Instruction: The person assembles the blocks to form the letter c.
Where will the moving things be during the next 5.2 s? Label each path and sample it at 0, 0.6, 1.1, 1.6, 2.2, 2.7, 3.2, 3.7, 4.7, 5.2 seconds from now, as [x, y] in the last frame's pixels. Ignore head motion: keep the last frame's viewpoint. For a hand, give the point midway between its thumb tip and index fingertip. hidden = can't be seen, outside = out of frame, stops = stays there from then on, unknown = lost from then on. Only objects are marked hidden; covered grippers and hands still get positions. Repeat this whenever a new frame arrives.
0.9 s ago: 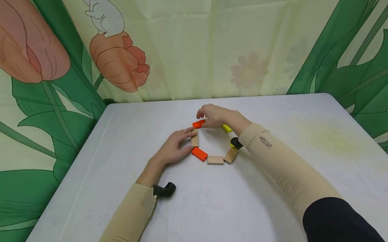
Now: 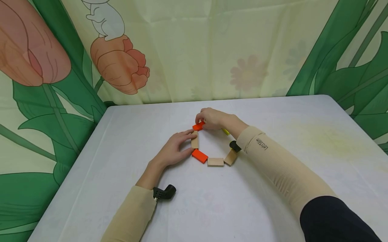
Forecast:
right hand: [202, 126] [202, 126] [201, 126] [206, 123] [213, 124] [216, 126] [217, 125] [216, 123] stops

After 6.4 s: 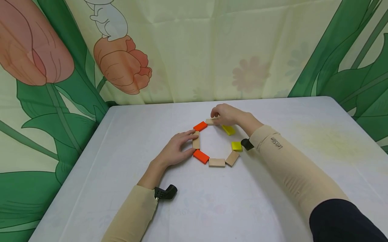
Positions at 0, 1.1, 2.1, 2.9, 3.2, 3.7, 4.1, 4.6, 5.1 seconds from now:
right hand: [215, 121] [224, 121] [231, 129] [230, 127] [230, 127] [230, 127] [229, 126] [231, 125] [235, 123]

